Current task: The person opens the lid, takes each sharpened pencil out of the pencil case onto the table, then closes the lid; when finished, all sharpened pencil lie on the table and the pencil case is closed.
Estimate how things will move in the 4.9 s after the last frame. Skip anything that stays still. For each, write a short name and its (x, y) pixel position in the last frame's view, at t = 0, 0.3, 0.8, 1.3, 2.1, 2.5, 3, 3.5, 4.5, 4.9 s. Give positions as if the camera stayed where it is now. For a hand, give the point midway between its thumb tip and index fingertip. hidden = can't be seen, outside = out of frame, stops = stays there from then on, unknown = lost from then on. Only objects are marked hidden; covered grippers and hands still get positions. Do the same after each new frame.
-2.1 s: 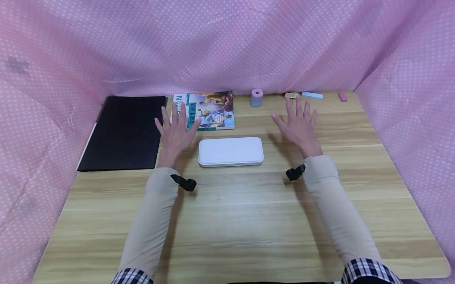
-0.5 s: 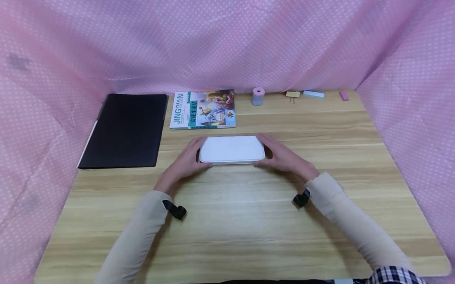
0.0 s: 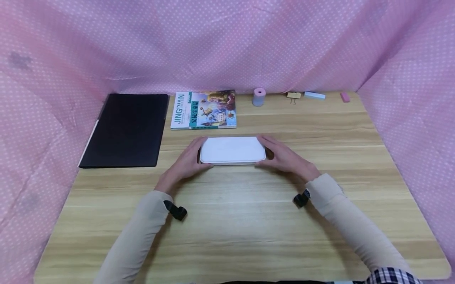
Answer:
right hand: (256, 150) (257, 151) (258, 146) (259, 136) (262, 132) (262, 133) (268, 135) (261, 144) (254, 148) (251, 149)

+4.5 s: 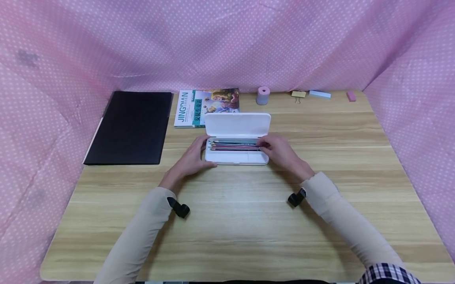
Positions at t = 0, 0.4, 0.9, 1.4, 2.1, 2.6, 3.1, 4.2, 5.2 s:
red striped pencil: (238, 146) (239, 146) (242, 142) (267, 137) (309, 131) (299, 128) stops
right hand: (257, 147) (255, 148) (262, 146) (288, 143) (328, 137) (319, 130) (318, 129) (307, 127) (256, 143)

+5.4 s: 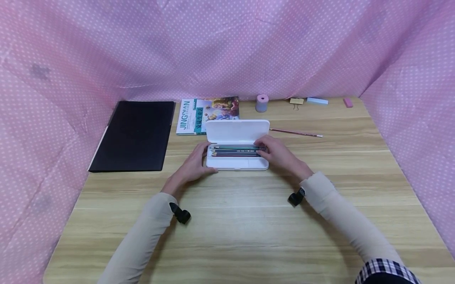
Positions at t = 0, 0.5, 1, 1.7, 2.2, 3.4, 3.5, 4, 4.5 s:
teal striped pencil: (239, 148) (238, 152) (239, 149) (284, 134) (299, 132) (296, 137) stops
right hand: (255, 149) (254, 150) (257, 149) (299, 138) (315, 138) (312, 139) (312, 139) (308, 134) (273, 142)

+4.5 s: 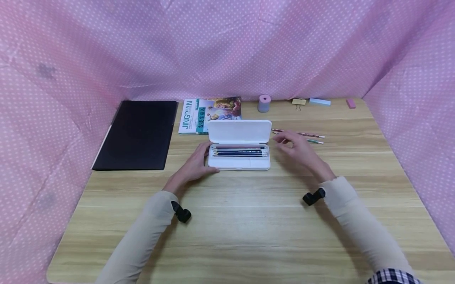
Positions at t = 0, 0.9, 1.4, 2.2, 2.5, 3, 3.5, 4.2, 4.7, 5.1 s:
dark green pencil: (240, 151) (240, 151) (240, 152) (244, 149) (261, 142) (298, 134) (302, 143) stops
right hand: (275, 143) (257, 157) (257, 158) (262, 153) (278, 146) (315, 142) (320, 149) (318, 146) (311, 139) (283, 140)

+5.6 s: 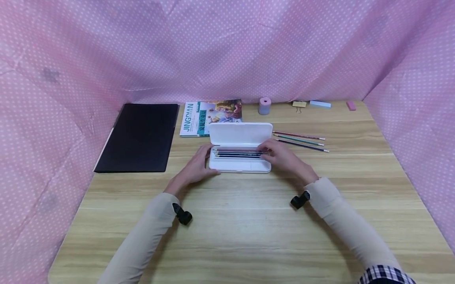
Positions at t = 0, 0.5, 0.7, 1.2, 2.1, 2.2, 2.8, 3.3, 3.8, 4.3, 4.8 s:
navy striped pencil: (241, 155) (241, 155) (241, 155) (241, 155) (241, 152) (244, 150) (280, 140) (309, 142) (302, 152) stops
right hand: (258, 154) (257, 155) (257, 155) (256, 157) (260, 154) (263, 152) (299, 146) (326, 150) (322, 156) (321, 156) (316, 151)

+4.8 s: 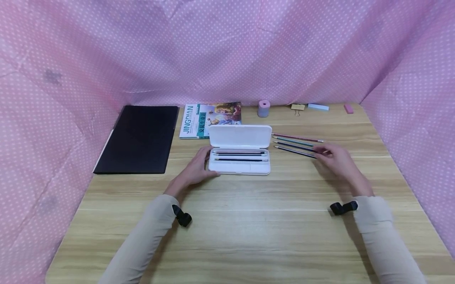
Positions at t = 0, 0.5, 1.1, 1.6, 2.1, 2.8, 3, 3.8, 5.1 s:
black striped pencil: (241, 160) (241, 160) (241, 160) (241, 159) (240, 160) (241, 158) (242, 154) (300, 153) (302, 158)
right hand: (315, 153) (278, 149) (252, 161) (250, 160) (250, 162) (252, 160) (256, 156) (311, 156) (315, 163)

